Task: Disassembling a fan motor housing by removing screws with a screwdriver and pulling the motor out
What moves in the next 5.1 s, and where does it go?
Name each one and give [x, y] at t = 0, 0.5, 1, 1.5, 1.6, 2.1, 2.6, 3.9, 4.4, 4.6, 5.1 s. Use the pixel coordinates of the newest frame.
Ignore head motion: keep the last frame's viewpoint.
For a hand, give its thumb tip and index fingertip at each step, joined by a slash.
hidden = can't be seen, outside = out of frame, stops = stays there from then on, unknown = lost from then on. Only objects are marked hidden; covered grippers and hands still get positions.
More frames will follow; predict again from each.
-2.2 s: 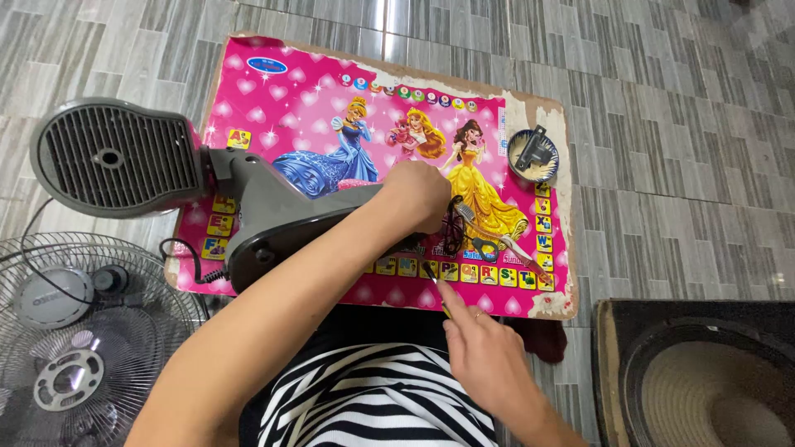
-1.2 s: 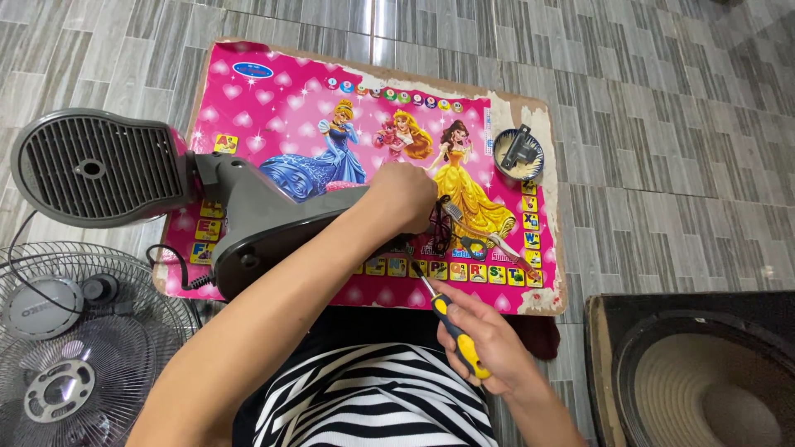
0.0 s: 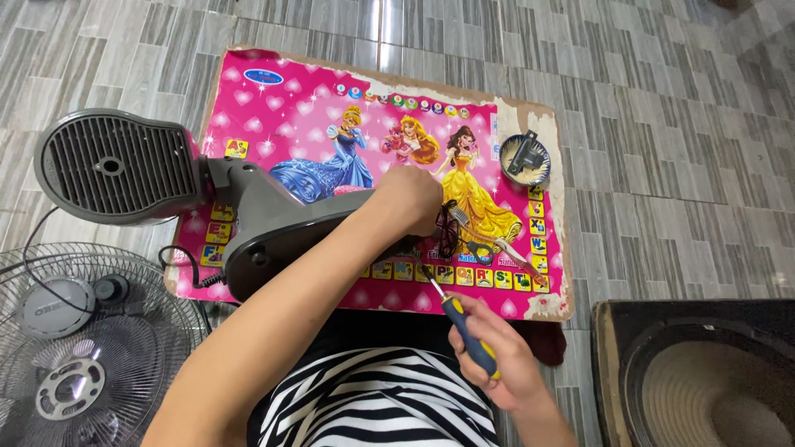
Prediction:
gray fan body with motor and black base: [252, 201] [254, 204] [252, 200] [254, 200] [254, 200] [255, 202] [253, 204] [253, 211] [211, 235] [211, 225] [203, 238]
blue and yellow screwdriver: [456, 313] [454, 312] [459, 303] [464, 294] [463, 298] [472, 294] [453, 303] [496, 237] [476, 250] stops
left hand: [419, 217]/[414, 209] [420, 218]/[415, 209] [419, 223]/[412, 209] [421, 220]/[413, 208] [422, 225]/[413, 209] [424, 220]/[415, 208] [422, 221]/[416, 209] [420, 209]/[403, 181] [364, 217]/[328, 181] [363, 216]/[332, 178] [353, 219]/[316, 184]
right hand: [473, 320]/[452, 298] [459, 333]/[453, 300] [474, 325]/[465, 292] [482, 316]/[460, 287] [479, 314]/[464, 286] [483, 315]/[472, 280] [467, 324]/[460, 286] [487, 255]/[501, 233] [520, 207]/[531, 196] [495, 191]/[502, 173] [360, 223]/[338, 173]

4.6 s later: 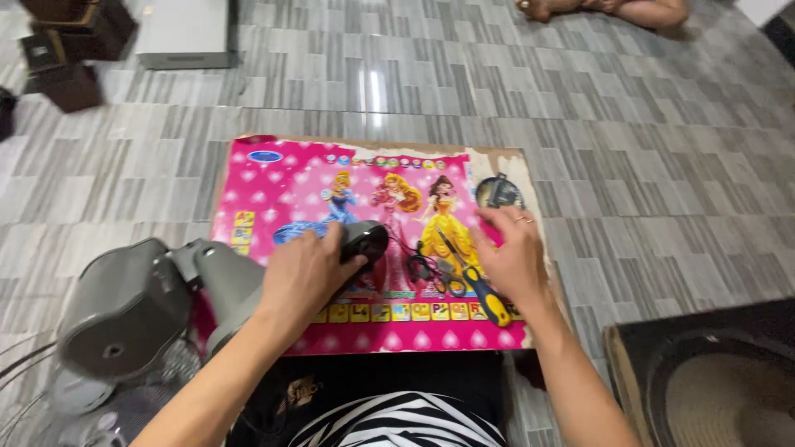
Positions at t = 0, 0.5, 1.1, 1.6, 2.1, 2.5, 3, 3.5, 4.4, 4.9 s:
gray fan body with motor and black base: [226, 288] [219, 301] [216, 299] [222, 288] [248, 310] [278, 306] [244, 334] [290, 347] [318, 325] [351, 252]
left hand: [357, 266]/[328, 236] [349, 270]/[314, 243] [227, 351]/[178, 322] [238, 358]/[201, 318] [254, 396]/[215, 337] [256, 353]/[245, 332] [279, 358]/[237, 326] [309, 373]/[255, 322] [221, 394]/[212, 337] [355, 386]/[325, 331]
right hand: [470, 231]/[474, 215] [356, 273]/[332, 231] [345, 286]/[335, 230] [348, 301]/[347, 248] [376, 323]/[385, 291] [412, 301]/[417, 285] [507, 290]/[471, 279] [462, 368]/[441, 356] [442, 373]/[425, 351] unknown

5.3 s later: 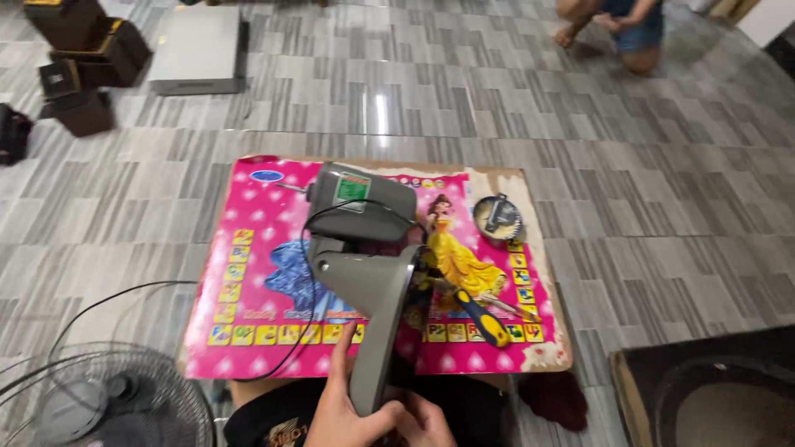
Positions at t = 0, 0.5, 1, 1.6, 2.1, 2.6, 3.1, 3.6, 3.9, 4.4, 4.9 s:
gray fan body with motor and black base: [370, 276] [351, 244] [376, 244] [379, 244] [374, 248] [366, 245] [366, 246] [367, 245] [371, 244] stops
T-shaped metal mounting bracket: [499, 214] [499, 214] [513, 208] [526, 206] [432, 262] [363, 269] [363, 270] [362, 263] [392, 268] [371, 280] [380, 276]
left hand: [395, 414]/[356, 326] [354, 363]/[346, 296] [374, 346]/[361, 281] [369, 352]/[354, 283] stops
right hand: [395, 413]/[387, 393] [396, 376]/[415, 324] [519, 215]/[530, 205] [528, 217]/[535, 215] [449, 258]/[443, 243] [378, 256]/[369, 249] [379, 262]/[371, 252] [380, 269]/[386, 261] [400, 279]/[411, 272] [382, 275]/[393, 281] [371, 297]/[382, 276]

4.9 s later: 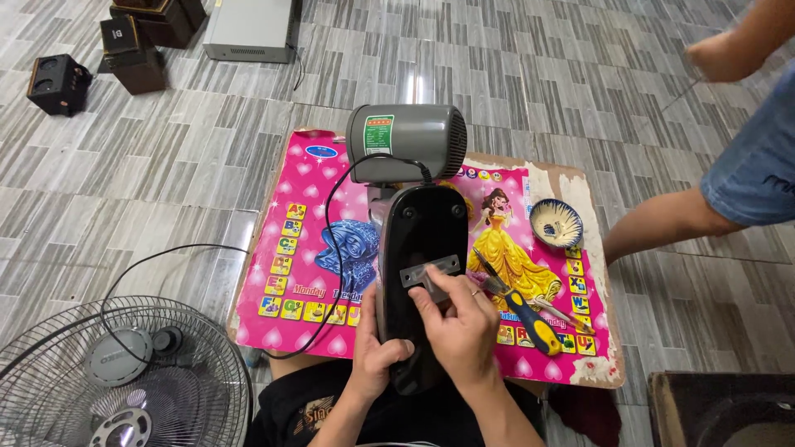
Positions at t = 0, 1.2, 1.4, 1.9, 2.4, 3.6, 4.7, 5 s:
gray fan body with motor and black base: [420, 238] [401, 236] [397, 237] [393, 245] [358, 249] [368, 259] [376, 262] [380, 261]
T-shaped metal mounting bracket: [430, 272] [400, 269] [396, 271] [389, 289] [363, 303] [378, 313] [389, 311] [391, 310]
left hand: [402, 352]/[389, 279] [374, 277]/[366, 260] [369, 282]/[362, 265] [376, 296]/[363, 272] [351, 312]/[350, 300] [372, 319]/[349, 289] [381, 315]/[362, 296] [382, 316]/[361, 292]
right hand: [416, 292]/[430, 271] [387, 300]/[402, 274] [386, 308]/[399, 280] [389, 332]/[398, 294] [380, 346]/[384, 311] [552, 233]/[552, 230] [429, 318]/[424, 311] [419, 313]/[416, 306]

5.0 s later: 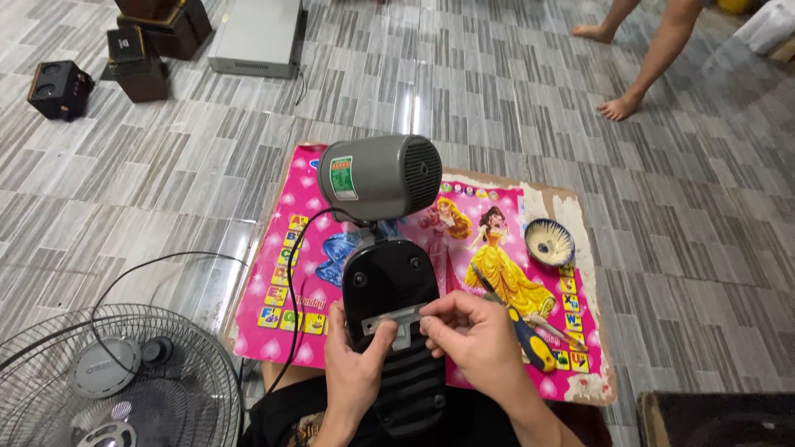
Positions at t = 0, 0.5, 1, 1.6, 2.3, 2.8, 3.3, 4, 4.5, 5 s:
gray fan body with motor and black base: [388, 273] [386, 273] [383, 265] [389, 272] [380, 266] [369, 266] [375, 275] [381, 276] [384, 274] [393, 269]
blue and yellow screwdriver: [518, 325] [518, 325] [518, 325] [518, 325] [518, 325] [518, 319] [537, 329] [497, 374] [500, 382] [464, 377]
left hand: [389, 327]/[368, 303] [388, 328]/[367, 305] [386, 327]/[365, 304] [387, 330]/[355, 282] [386, 327]/[361, 293] [378, 323]/[367, 314] [383, 321]/[363, 292] [387, 324]/[362, 288] [389, 323]/[363, 285] [396, 322]/[362, 276]
right hand: [426, 325]/[423, 319] [418, 321]/[421, 313] [421, 316]/[425, 312] [412, 318]/[428, 321] [414, 317]/[425, 317] [509, 339]/[524, 320] [558, 373]/[563, 350] [515, 429]/[527, 404] [513, 435]/[530, 406] outside/[463, 435]

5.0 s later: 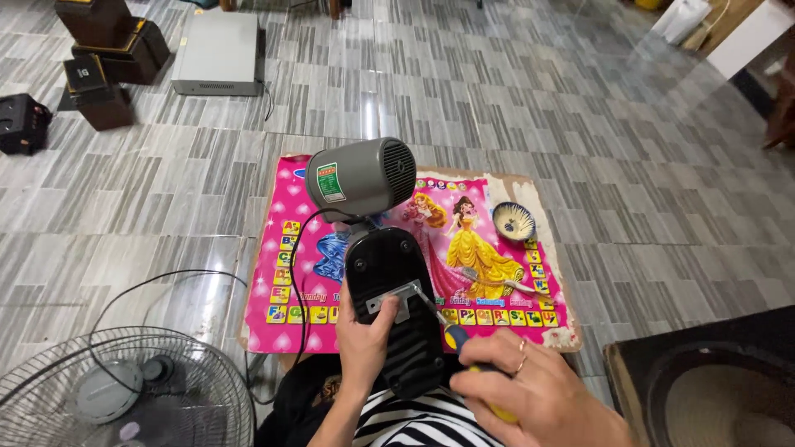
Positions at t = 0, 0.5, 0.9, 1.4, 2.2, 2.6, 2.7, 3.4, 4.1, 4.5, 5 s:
blue and yellow screwdriver: [460, 340] [456, 351] [471, 331] [482, 318] [462, 323] [471, 320] [468, 315] [468, 315] [466, 319] [472, 306] [486, 298]
right hand: [476, 398]/[466, 376] [479, 427]/[470, 395] [501, 380]/[495, 368] [497, 337]/[537, 322] [497, 365]/[489, 332] [477, 358]/[525, 304] [480, 352]/[507, 303] [496, 348]/[488, 328] [509, 368]/[496, 339] [508, 338]/[511, 293] [522, 317]/[547, 273]

